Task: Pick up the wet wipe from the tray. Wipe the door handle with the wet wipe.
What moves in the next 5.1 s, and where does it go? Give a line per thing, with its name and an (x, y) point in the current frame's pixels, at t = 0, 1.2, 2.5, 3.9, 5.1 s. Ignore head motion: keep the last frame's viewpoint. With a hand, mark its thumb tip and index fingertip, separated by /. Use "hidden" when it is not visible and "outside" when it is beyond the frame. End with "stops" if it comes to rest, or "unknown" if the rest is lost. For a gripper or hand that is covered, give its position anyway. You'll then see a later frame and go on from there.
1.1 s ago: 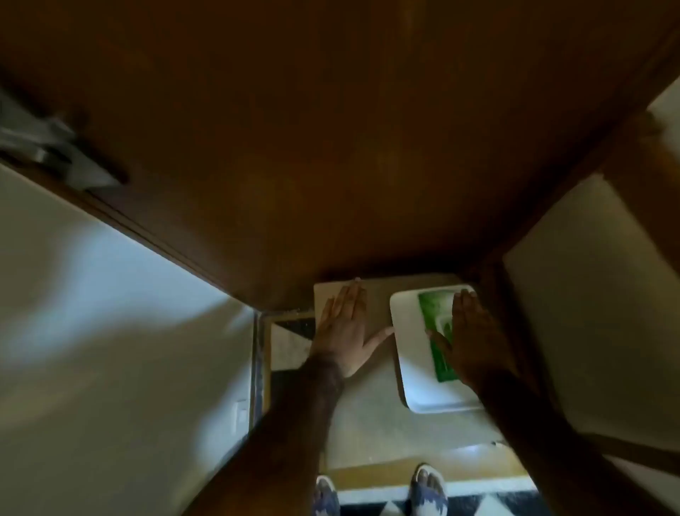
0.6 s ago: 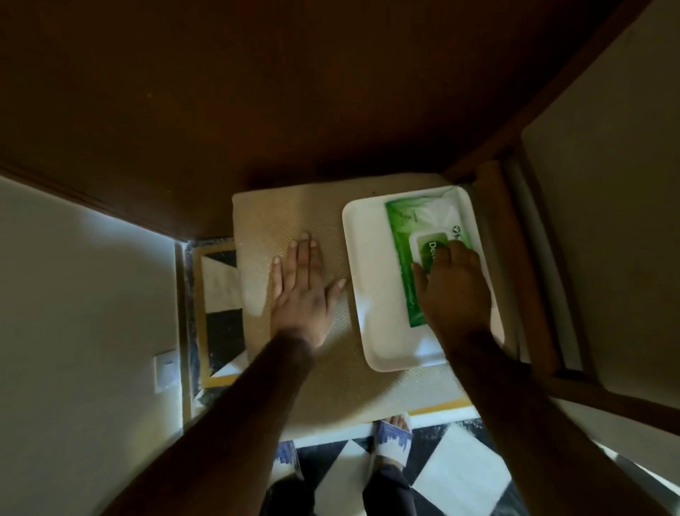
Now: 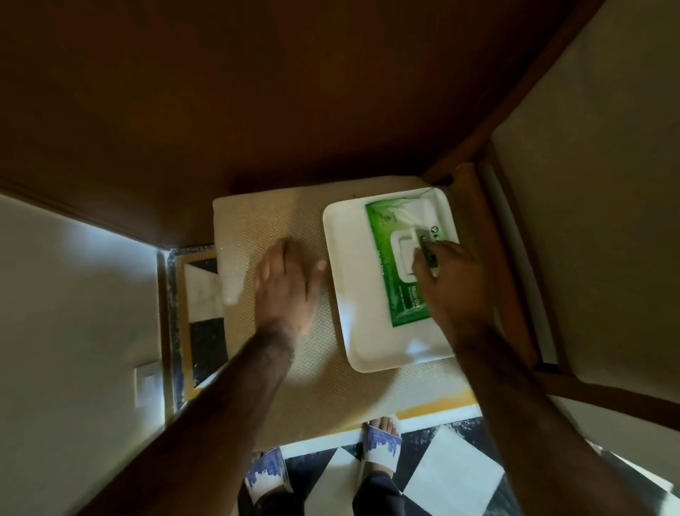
flip lid of green wet wipe pack: (424, 250) (412, 254) (409, 290) stops
left hand: (320, 261)/(293, 239) (364, 236)/(352, 228) unknown
right hand: (421, 249)/(425, 251) (411, 278)/(412, 270) unknown

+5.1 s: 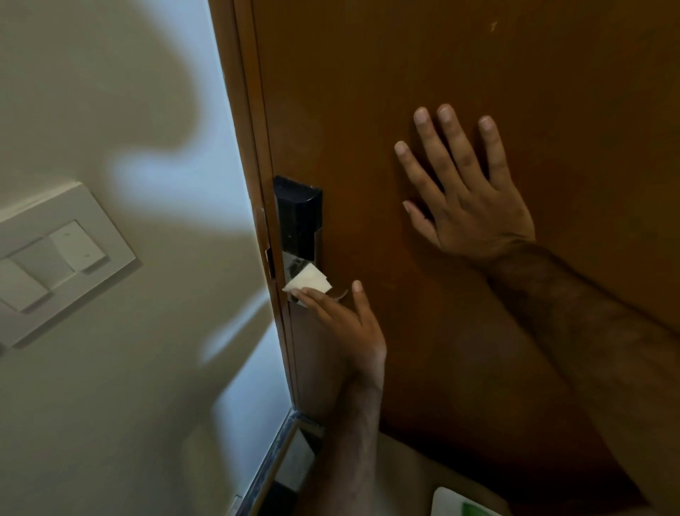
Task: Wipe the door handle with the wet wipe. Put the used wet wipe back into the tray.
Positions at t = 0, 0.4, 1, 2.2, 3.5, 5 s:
white folded wet wipe: (308, 281) (298, 273) (323, 287) (335, 303) (410, 418) outside
left hand: (358, 282)/(304, 283) (347, 278)/(294, 275) (380, 302)/(320, 292) (378, 310)/(328, 296) (387, 414)/(402, 409) (451, 511)/(441, 481)
right hand: (412, 196)/(410, 132) (411, 197)/(408, 132) (403, 202)/(409, 132) (407, 198)/(412, 129) (418, 410)/(409, 407) outside/(477, 513)

